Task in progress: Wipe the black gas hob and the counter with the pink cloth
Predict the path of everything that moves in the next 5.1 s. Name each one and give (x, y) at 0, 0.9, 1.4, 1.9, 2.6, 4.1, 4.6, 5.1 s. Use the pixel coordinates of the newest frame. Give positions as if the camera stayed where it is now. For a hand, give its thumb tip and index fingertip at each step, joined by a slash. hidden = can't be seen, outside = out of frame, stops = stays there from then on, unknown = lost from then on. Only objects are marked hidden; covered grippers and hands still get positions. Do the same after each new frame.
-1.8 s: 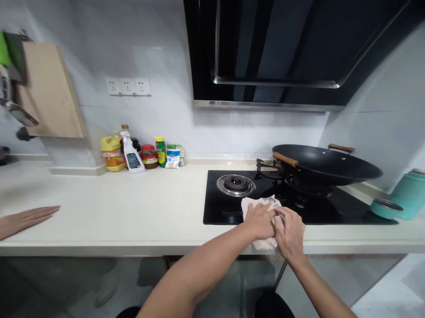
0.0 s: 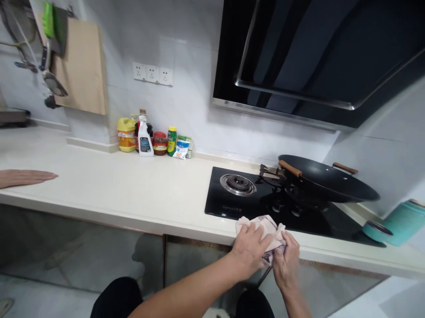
pink cloth: (262, 235) (128, 215) (232, 236) (274, 239) (237, 230) (245, 210) (263, 199) (277, 191)
left hand: (265, 253)/(266, 240) (117, 230)/(125, 207) (225, 248)/(230, 225) (259, 257)/(269, 235) (194, 203)/(192, 200) (195, 204)/(194, 202) stops
right hand: (277, 248)/(282, 231) (287, 245)/(284, 234) (297, 257)/(296, 245) (256, 259)/(267, 239) (218, 235)/(223, 225) (238, 213)/(243, 199) unknown

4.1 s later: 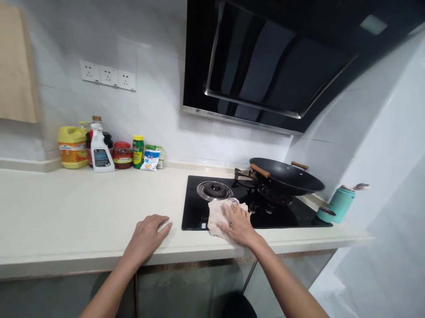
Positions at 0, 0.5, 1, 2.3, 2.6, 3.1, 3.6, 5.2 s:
pink cloth: (224, 218) (240, 204) (252, 194) (258, 197) (259, 196) (242, 195) (240, 214) hidden

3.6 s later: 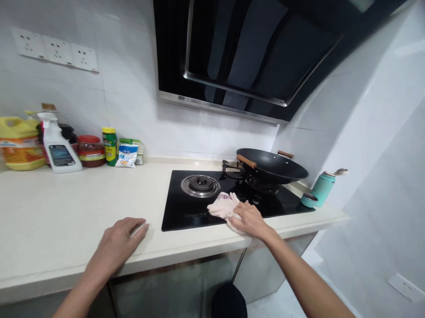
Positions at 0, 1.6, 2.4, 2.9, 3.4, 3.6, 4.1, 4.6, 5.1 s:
pink cloth: (227, 209) hidden (175, 249) (278, 222) (237, 230) (191, 239) (157, 261) (199, 229) (183, 216)
left hand: (147, 226)/(145, 224) (148, 226)/(148, 223) (141, 222)/(140, 222) (144, 225)/(143, 223) (144, 226)/(147, 223) (143, 226)/(147, 224) (133, 221)/(140, 222) stops

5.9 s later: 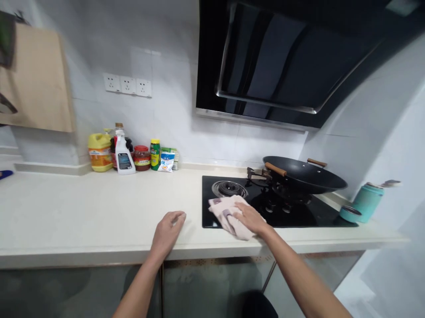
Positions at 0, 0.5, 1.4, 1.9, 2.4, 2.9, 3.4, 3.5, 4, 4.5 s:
pink cloth: (234, 216) (243, 219) (241, 185) (212, 182) (204, 195) (207, 225) (198, 238) (194, 228) (209, 215) (221, 213)
right hand: (234, 214)/(232, 208) (237, 215)/(241, 209) (241, 183)/(242, 182) (209, 180)/(212, 178) (202, 195)/(205, 192) (200, 218)/(206, 217) (195, 218)/(195, 223) (197, 206)/(192, 213) (252, 207)/(251, 211) (255, 224)/(252, 219)

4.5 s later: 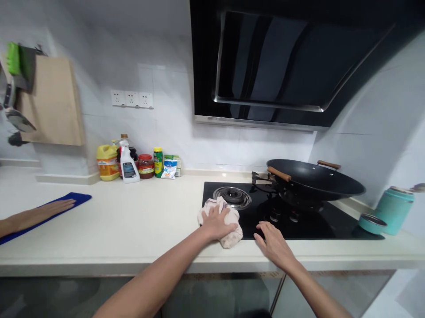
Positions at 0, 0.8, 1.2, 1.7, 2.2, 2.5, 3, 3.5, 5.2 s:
pink cloth: (220, 222) (187, 198) (191, 212) (187, 239) (239, 230) (253, 247) (141, 244) (174, 252) (191, 183)
left hand: (238, 225)/(229, 208) (197, 196)/(193, 190) (204, 211)/(200, 203) (193, 231)/(196, 227) (260, 242)/(256, 231) (271, 265)/(268, 252) (152, 236)/(154, 227) (188, 252)/(185, 235) (199, 180)/(196, 178)
right hand: (257, 235)/(255, 229) (257, 234)/(258, 230) (258, 234)/(258, 230) (259, 234)/(258, 230) (264, 227)/(264, 225) (277, 224)/(271, 222) (271, 226)/(268, 228) (268, 228)/(267, 230) unknown

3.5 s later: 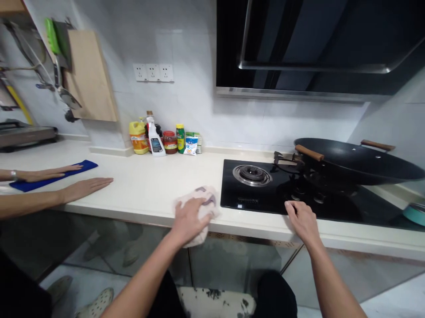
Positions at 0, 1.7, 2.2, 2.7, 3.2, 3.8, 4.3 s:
pink cloth: (198, 213) (210, 159) (184, 167) (149, 193) (165, 192) (206, 163) (215, 171)
left hand: (210, 214)/(207, 201) (218, 157)/(214, 155) (192, 164)/(188, 162) (156, 190)/(154, 183) (176, 189)/(173, 179) (216, 159)/(211, 156) (224, 168)/(221, 164)

